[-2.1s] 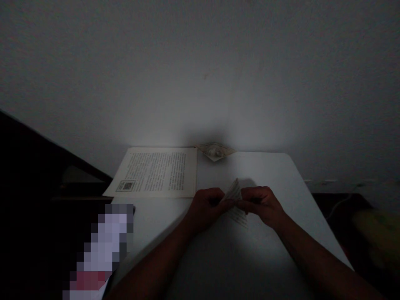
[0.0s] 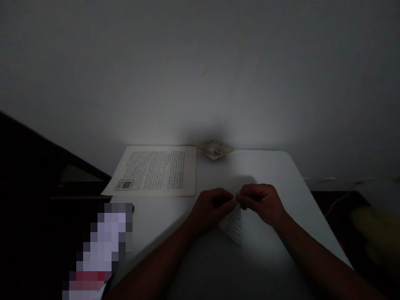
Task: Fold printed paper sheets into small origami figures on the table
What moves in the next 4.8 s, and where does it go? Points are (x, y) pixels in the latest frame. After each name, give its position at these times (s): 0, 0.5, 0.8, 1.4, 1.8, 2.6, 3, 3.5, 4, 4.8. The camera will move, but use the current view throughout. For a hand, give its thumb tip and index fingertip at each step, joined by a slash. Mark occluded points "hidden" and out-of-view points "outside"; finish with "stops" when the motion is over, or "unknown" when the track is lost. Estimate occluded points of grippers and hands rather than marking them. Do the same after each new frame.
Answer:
partly folded printed paper: (234, 219) (230, 217) (228, 216) (229, 218) (229, 218) (231, 219) (233, 219) (233, 216) (233, 206) (233, 206)
left hand: (236, 203)/(234, 207) (230, 197)/(228, 202) (231, 197)/(228, 202) (230, 196)/(227, 203) (229, 195)/(227, 202) (233, 199)/(232, 205) (233, 200)/(232, 204) (232, 199)/(231, 203) (228, 194)/(228, 196) (227, 199)/(226, 200)
right hand: (235, 198)/(239, 204) (233, 203)/(235, 205) (232, 202)/(234, 205) (232, 202)/(234, 206) (232, 202)/(235, 208) (234, 197)/(236, 199) (234, 197)/(235, 199) (235, 196)/(235, 198) (238, 188)/(237, 190) (233, 193)/(231, 191)

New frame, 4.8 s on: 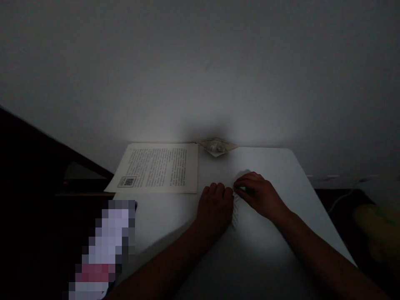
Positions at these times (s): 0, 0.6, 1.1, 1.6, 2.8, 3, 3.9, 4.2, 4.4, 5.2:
partly folded printed paper: (235, 203) (238, 198) (238, 200) (237, 208) (237, 206) (235, 207) (237, 210) (238, 210) (240, 213) (230, 210)
left hand: (229, 196)/(228, 197) (240, 208)/(231, 193) (240, 208)/(231, 197) (235, 204)/(232, 196) (238, 212)/(230, 196) (242, 225)/(227, 194) (225, 208)/(230, 202) (232, 217)/(232, 203) (232, 218)/(237, 200) (220, 205)/(227, 199)
right hand: (235, 190)/(233, 189) (239, 201)/(240, 179) (241, 185)/(242, 182) (240, 195)/(239, 189) (234, 230)/(236, 191) unknown

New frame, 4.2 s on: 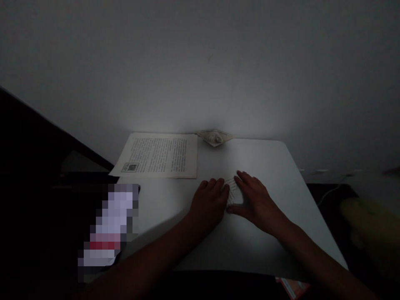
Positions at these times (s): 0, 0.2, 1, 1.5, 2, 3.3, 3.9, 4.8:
partly folded printed paper: (233, 193) (234, 196) (226, 193) (220, 190) (219, 188) (234, 167) (231, 172) (232, 176)
left hand: (228, 199)/(228, 187) (227, 200)/(232, 184) (217, 188)/(223, 184) (216, 182)/(222, 178) (217, 179)/(220, 176) (216, 174)/(217, 165) (219, 176)/(218, 166) (224, 185)/(220, 168)
right hand: (229, 208)/(233, 179) (229, 208)/(229, 179) (232, 203)/(225, 180) (228, 198)/(225, 187) (227, 194)/(224, 186) (235, 175)/(235, 173) (232, 177)/(233, 175) (236, 180)/(223, 178)

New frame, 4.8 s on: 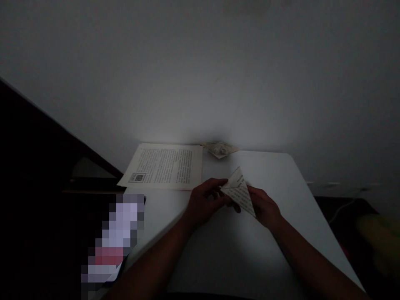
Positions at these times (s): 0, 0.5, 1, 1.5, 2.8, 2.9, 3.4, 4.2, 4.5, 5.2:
partly folded printed paper: (239, 191) (239, 191) (238, 193) (238, 194) (225, 186) (225, 186) (226, 186) (226, 189) (226, 190) (227, 192)
left hand: (230, 200)/(226, 181) (233, 203)/(228, 182) (233, 205)/(228, 184) (234, 207)/(230, 183) (226, 190)/(222, 182) (226, 190)/(223, 183) (226, 191)/(223, 185) (226, 191)/(223, 187) (226, 192)/(224, 188) (227, 192)/(229, 190)
right hand: (243, 194)/(229, 192) (252, 185)/(229, 194) (254, 185)/(225, 203) (252, 190)/(222, 205) (241, 191)/(238, 183) (241, 190)/(238, 183) (242, 187)/(238, 188) (239, 187)/(232, 188) (239, 187)/(232, 190) (238, 188)/(233, 192)

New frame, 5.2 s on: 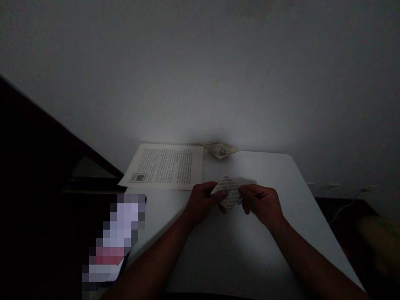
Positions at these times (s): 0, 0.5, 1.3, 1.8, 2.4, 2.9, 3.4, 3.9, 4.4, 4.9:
partly folded printed paper: (227, 193) (228, 191) (233, 190) (234, 192) (229, 196) (229, 197) (229, 196) (232, 195) (231, 199) (232, 208)
left hand: (228, 192)/(229, 191) (224, 186)/(225, 192) (227, 196)/(225, 186) (220, 187)/(216, 201) (239, 223)/(226, 176) (239, 222)/(227, 181) (235, 211)/(228, 186) (231, 201)/(227, 196) (229, 198)/(225, 199) (230, 200)/(225, 205)
right hand: (239, 188)/(234, 193) (241, 187)/(236, 191) (246, 187)/(243, 193) (246, 188)/(244, 194) (241, 191)/(238, 195) (238, 191)/(236, 196) (241, 190)/(236, 193) (244, 192)/(239, 193) (239, 195)/(234, 195) (240, 198)/(246, 213)

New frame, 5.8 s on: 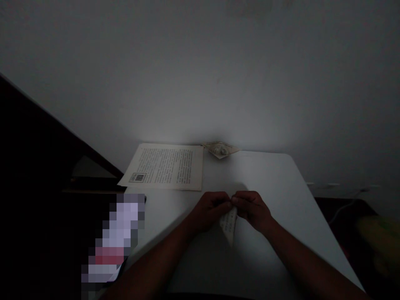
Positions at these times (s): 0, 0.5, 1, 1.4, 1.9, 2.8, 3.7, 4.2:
partly folded printed paper: (229, 222) (231, 223) (230, 217) (225, 210) (227, 192) (234, 207) (235, 221) (231, 223)
left hand: (234, 205)/(233, 215) (236, 205)/(230, 219) (232, 200)/(229, 219) (227, 193)/(220, 210) (229, 196)/(220, 210) (233, 203)/(222, 217) (236, 210)/(233, 226) (235, 208)/(235, 220)
right hand: (231, 199)/(236, 210) (233, 199)/(238, 211) (233, 196)/(231, 205) (232, 201)/(227, 195) (234, 202)/(238, 204) (234, 201)/(236, 208) stops

